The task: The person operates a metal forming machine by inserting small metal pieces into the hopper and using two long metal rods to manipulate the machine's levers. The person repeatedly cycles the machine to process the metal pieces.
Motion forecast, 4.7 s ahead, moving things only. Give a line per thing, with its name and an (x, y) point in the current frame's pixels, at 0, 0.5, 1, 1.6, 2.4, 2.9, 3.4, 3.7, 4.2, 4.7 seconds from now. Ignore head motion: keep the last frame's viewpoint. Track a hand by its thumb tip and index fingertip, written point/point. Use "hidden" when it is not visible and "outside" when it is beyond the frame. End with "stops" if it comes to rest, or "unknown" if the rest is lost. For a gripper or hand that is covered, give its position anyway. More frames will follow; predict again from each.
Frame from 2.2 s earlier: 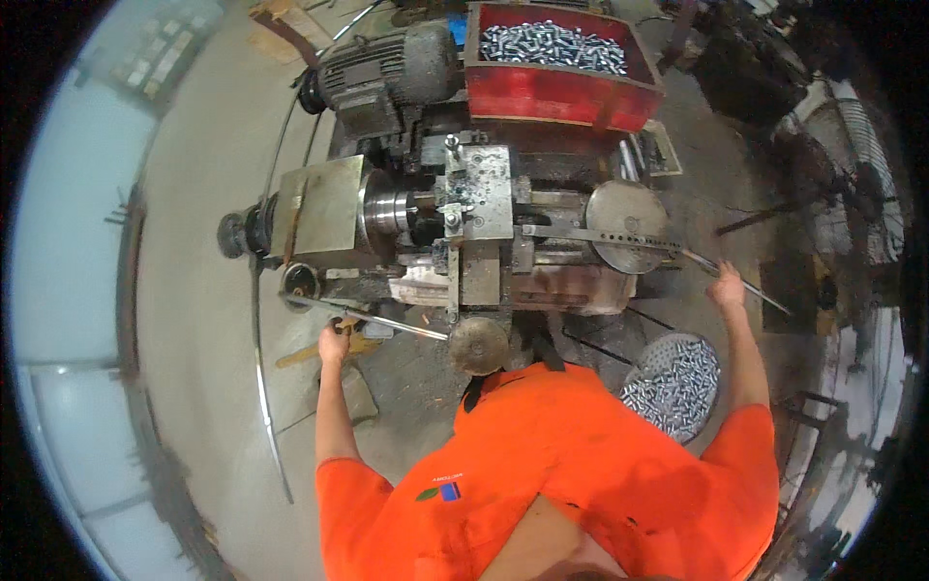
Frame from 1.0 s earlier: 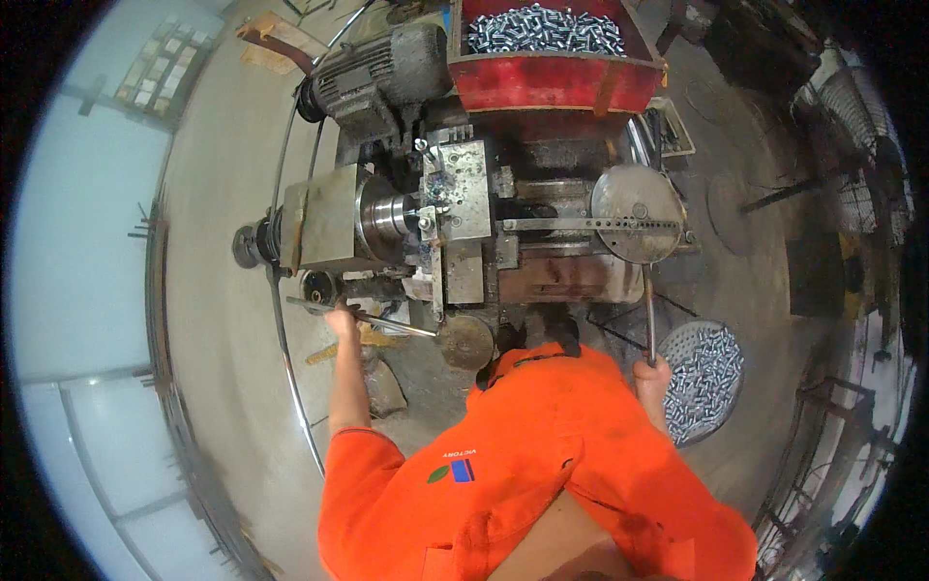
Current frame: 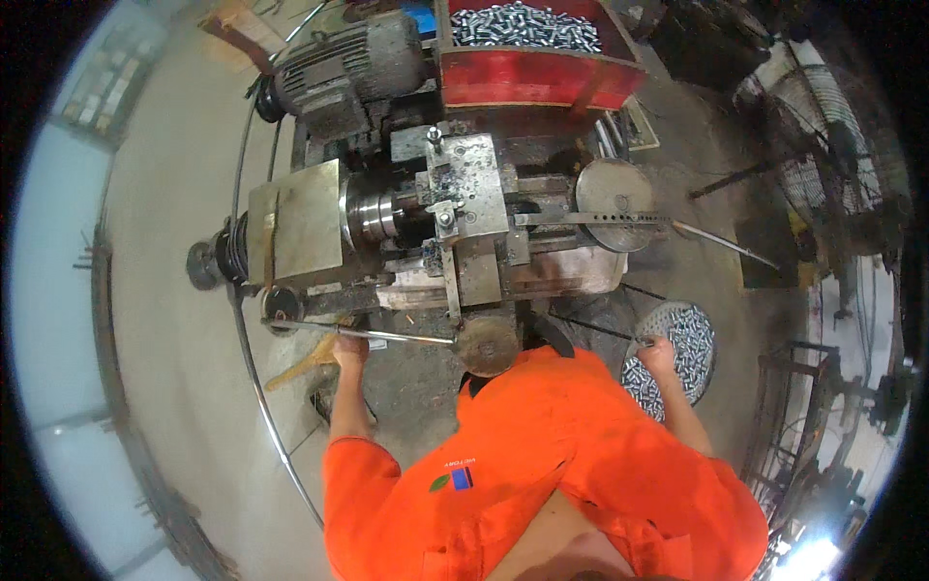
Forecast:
long steel clamping lever: (264, 407) (264, 407) (264, 407) (288, 388) (301, 397) stops
small metal piece: hidden hidden hidden hidden hidden hidden hidden (601, 290) (507, 290) (456, 249)
left hand: (365, 331)/(354, 333) (370, 337)/(357, 336) (252, 426)/(250, 426) (319, 459)/(337, 463) (394, 307)/(395, 302) (374, 311)/(372, 299) (421, 308)/(415, 303) (497, 283)/(489, 273) (506, 284)/(495, 258) (354, 345)/(341, 320)
right hand: (644, 349)/(644, 338) (632, 263)/(630, 247) (422, 222)/(419, 214) (418, 220)/(416, 209) (606, 362)/(608, 353) (622, 354)/(624, 353) (631, 337)/(635, 337) (599, 311)/(598, 288) (532, 319)/(515, 311) (478, 274)/(465, 266)

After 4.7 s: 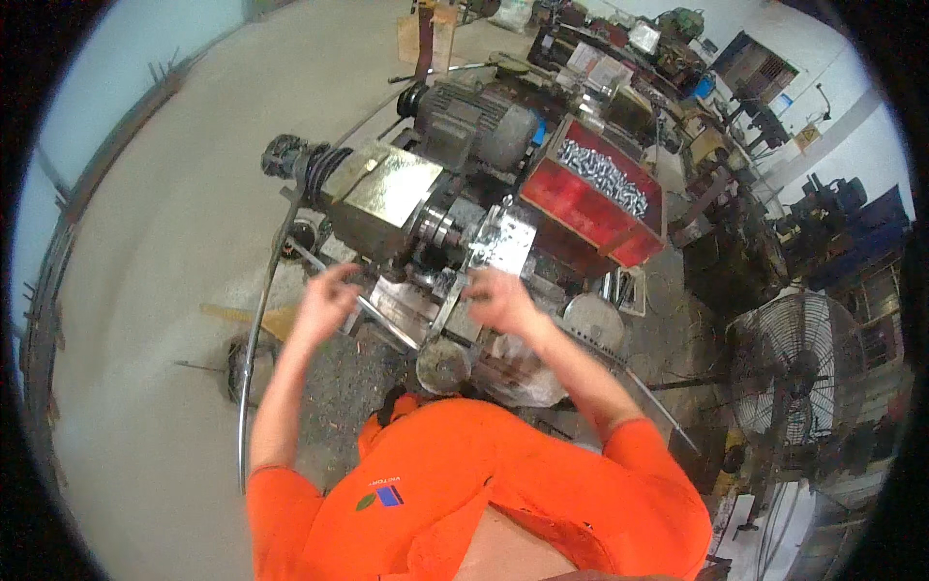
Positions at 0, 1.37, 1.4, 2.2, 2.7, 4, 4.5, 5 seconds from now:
steel feed lever on large disc: (660, 407) (660, 407) (660, 407) (660, 407) (642, 411) (651, 403) (662, 402) (662, 402)
long steel clamping lever: (250, 356) (202, 276) (203, 271) (226, 294) stops
small metal piece: (473, 279) (469, 236) (465, 237) (450, 235) stops
left hand: (353, 292)/(356, 269) (182, 321)/(181, 312) (182, 317)/(181, 307) (312, 314)/(309, 308) (301, 267)/(295, 276) (317, 293)/(316, 302) (327, 322)/(315, 315) (337, 327)/(327, 320)
right hand: (476, 306)/(471, 294) (466, 254)/(464, 247) (464, 256)/(461, 247) (600, 380)/(605, 365) (639, 415)/(643, 412) (644, 411)/(657, 407) (549, 458)/(557, 451) (577, 406)/(581, 395)

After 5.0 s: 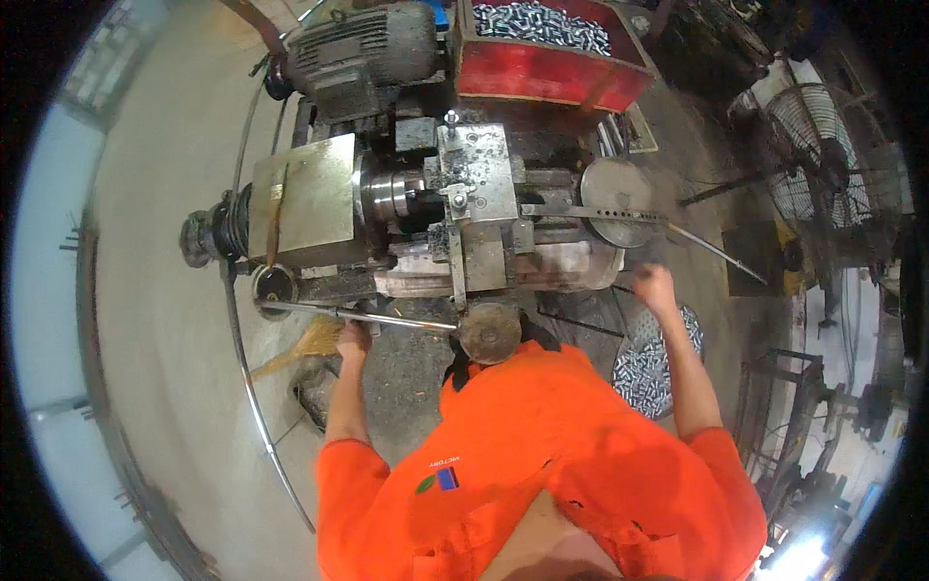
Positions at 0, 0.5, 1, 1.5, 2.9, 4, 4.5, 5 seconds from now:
long steel clamping lever: (253, 399) (253, 399) (302, 395) (279, 374) (279, 374) (279, 374) (294, 388) (249, 382)
small metal piece: hidden hidden hidden hidden (650, 325) (457, 269) (420, 182) (429, 180)
left hand: (368, 323)/(355, 322) (231, 399)/(232, 397) (312, 434)/(322, 440) (306, 334)/(309, 333) (404, 294)/(401, 285) (414, 335)/(418, 322) (333, 457)/(322, 454) (266, 441)/(261, 438)
right hand: (637, 283)/(636, 269) (434, 205)/(428, 196) (438, 208)/(435, 197) (575, 119)/(571, 86) (641, 331)/(639, 325) (479, 280)/(464, 269) (431, 189)/(431, 185) (438, 195)/(442, 190)

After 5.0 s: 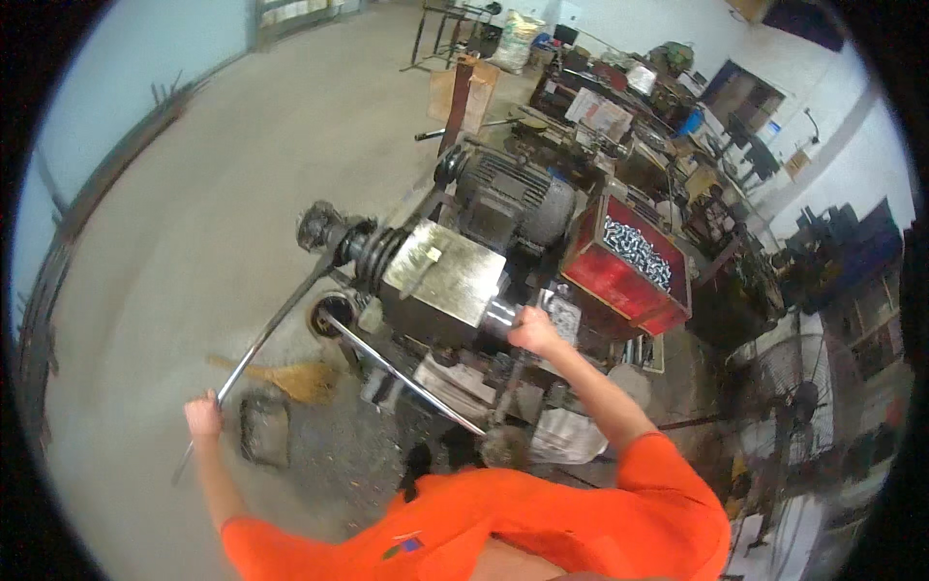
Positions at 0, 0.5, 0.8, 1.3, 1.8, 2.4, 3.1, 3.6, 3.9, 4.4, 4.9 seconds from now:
steel feed lever on large disc: (689, 463) (689, 463) (689, 463) (679, 462) (627, 471) (616, 472) (683, 459) stops
long steel clamping lever: (250, 356) (259, 377) (259, 377) (259, 377) (259, 377) (259, 377) (259, 377) (259, 377) (259, 377) (259, 377) (320, 407)
left hand: (217, 412)/(214, 406) (256, 373)/(253, 363) (367, 401)/(361, 388) (340, 385)/(327, 381) (377, 348)/(372, 356) (374, 347)/(368, 360) (349, 367)/(340, 368) (371, 398)/(361, 396) (371, 397)/(359, 382) (235, 383)/(230, 382) (281, 449)/(282, 463)
right hand: (515, 333)/(518, 332) (516, 358)/(512, 340) (562, 419)/(561, 402) (654, 465)/(665, 450) (614, 506)/(618, 506) (579, 508)/(579, 510) (621, 475)/(644, 459) (585, 503)/(585, 500) (615, 441)/(617, 430) (512, 329)/(512, 324) (504, 330)/(507, 323)

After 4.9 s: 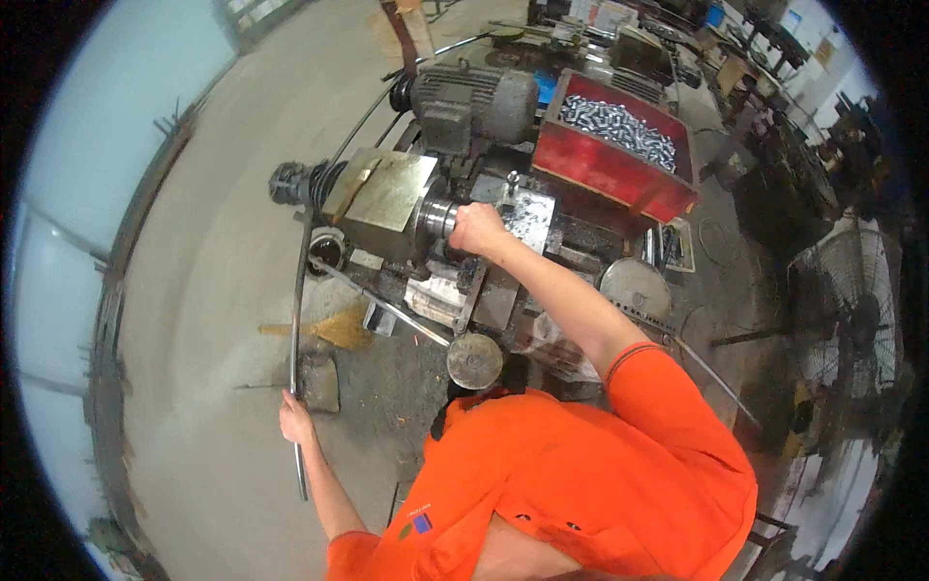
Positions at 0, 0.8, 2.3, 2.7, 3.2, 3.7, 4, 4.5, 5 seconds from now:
long steel clamping lever: (296, 341) (310, 338) (310, 338) (310, 338) (310, 338) (290, 322) (255, 321) (252, 335) (252, 335)
small metal piece: hidden hidden (522, 322) (486, 322) (467, 224) (480, 223) (488, 224) (467, 222) (467, 222)
left hand: (285, 389)/(294, 404) (419, 309)/(409, 303) (521, 323)/(518, 330) (485, 320)/(482, 334) (281, 361)/(277, 348) (288, 394)/(282, 388) (238, 359)/(235, 354) (373, 337)/(365, 328) (360, 319)/(357, 317)
right hand: (460, 235)/(466, 229) (571, 405)/(577, 393) (529, 360)/(519, 340) (496, 352)/(488, 339) (471, 236)/(469, 230) (481, 237)/(477, 235) (490, 239)/(488, 236) (526, 293)/(520, 273) (679, 357)/(689, 337)

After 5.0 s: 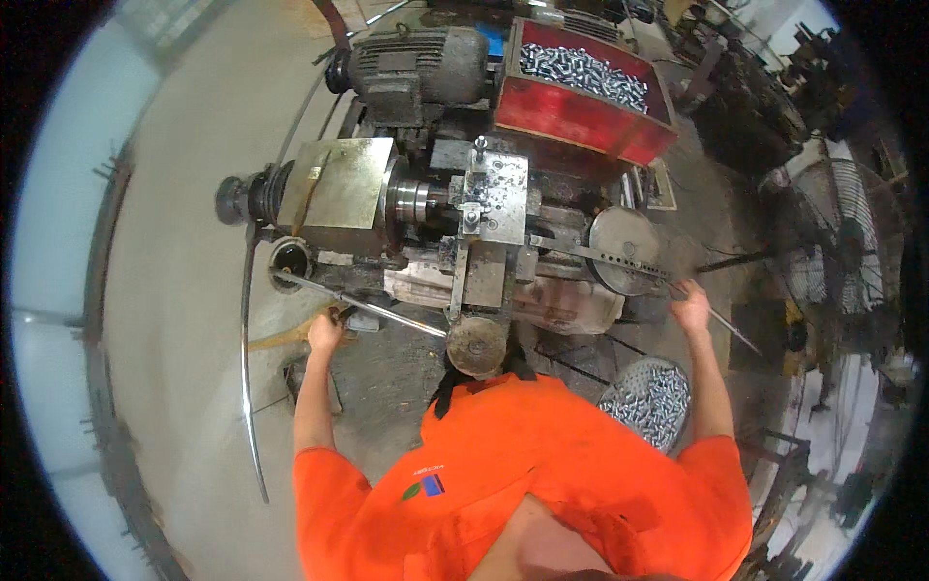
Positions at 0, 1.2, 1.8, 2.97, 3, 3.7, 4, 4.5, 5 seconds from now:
steel feed lever on large disc: (718, 318) (633, 342) (720, 317) stops
long steel clamping lever: (245, 363) (245, 363) (245, 363) (245, 363) (245, 363) (273, 313) (290, 352) stops
left hand: (342, 318)/(337, 316) (326, 281)/(328, 291) (325, 312)/(320, 320) (246, 352)/(246, 359) (232, 370)/(233, 378) (287, 365)/(277, 377) (408, 292)/(401, 285) (384, 299)/(383, 289) (411, 299)/(404, 295)
right hand: (676, 301)/(683, 279) (622, 377)/(627, 381) (642, 332)/(662, 310) (448, 220)/(446, 210) (439, 221)/(439, 213) (599, 125)/(595, 101) (567, 277)/(569, 248) (611, 401)/(611, 401) (607, 389)/(610, 391)

